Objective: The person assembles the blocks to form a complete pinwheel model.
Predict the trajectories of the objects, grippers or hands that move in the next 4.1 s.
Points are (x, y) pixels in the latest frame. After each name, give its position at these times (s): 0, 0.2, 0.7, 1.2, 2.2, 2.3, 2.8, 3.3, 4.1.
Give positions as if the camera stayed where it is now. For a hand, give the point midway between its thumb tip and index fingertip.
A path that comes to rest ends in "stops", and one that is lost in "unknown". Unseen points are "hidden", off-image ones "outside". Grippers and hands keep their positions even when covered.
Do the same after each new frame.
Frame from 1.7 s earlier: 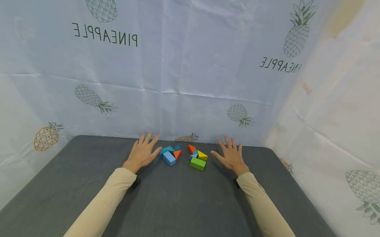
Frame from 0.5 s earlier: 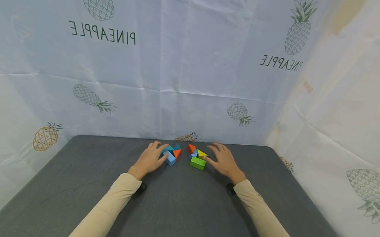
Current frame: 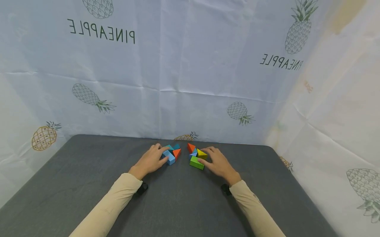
light blue rectangular block: (170, 157) (170, 157) (170, 159) (170, 161) (173, 167) (174, 167) (177, 173) (178, 176) (182, 178)
green rectangular block: (197, 163) (197, 163) (197, 163) (197, 163) (199, 169) (199, 171) (199, 178) (198, 183) (194, 189)
left hand: (169, 154) (168, 155) (168, 160) (169, 162) (173, 169) (174, 170) (177, 175) (179, 178) (180, 177)
right hand: (199, 156) (197, 159) (196, 163) (195, 164) (198, 171) (198, 172) (198, 180) (196, 186) (193, 188)

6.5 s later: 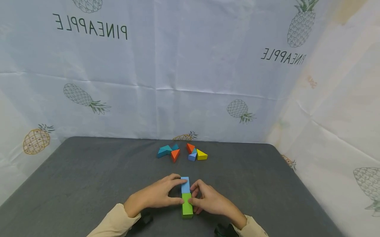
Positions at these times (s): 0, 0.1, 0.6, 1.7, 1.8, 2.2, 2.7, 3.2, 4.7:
right hand: (188, 198) (188, 198) (189, 198) (187, 193) (187, 193) (187, 193) (187, 193) (191, 186) (192, 162)

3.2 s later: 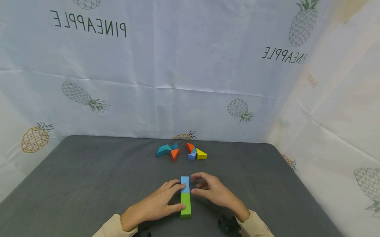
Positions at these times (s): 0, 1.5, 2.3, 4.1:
right hand: (190, 186) (191, 161) (190, 158) (187, 163)

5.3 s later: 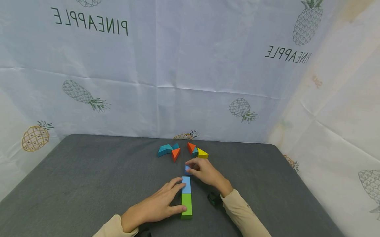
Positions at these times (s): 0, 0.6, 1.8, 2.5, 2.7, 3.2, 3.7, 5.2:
right hand: (185, 169) (185, 171) (182, 174) (183, 172) (185, 171) (190, 165) (196, 161) (199, 155)

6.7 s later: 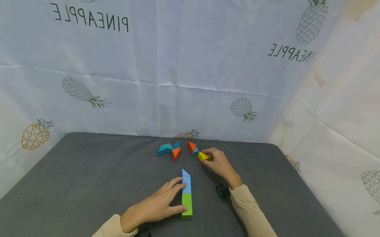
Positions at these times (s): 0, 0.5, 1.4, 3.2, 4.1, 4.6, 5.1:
yellow triangular block: (204, 157) (201, 160) (195, 165) (190, 171) stops
right hand: (202, 159) (200, 161) (193, 167) (187, 172) (185, 174) (185, 173) (187, 168)

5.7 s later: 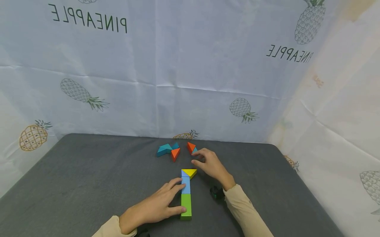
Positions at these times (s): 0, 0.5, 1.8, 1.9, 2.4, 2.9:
small teal triangular block: (195, 151) (195, 151) (193, 157) (193, 157) (189, 161) (188, 161)

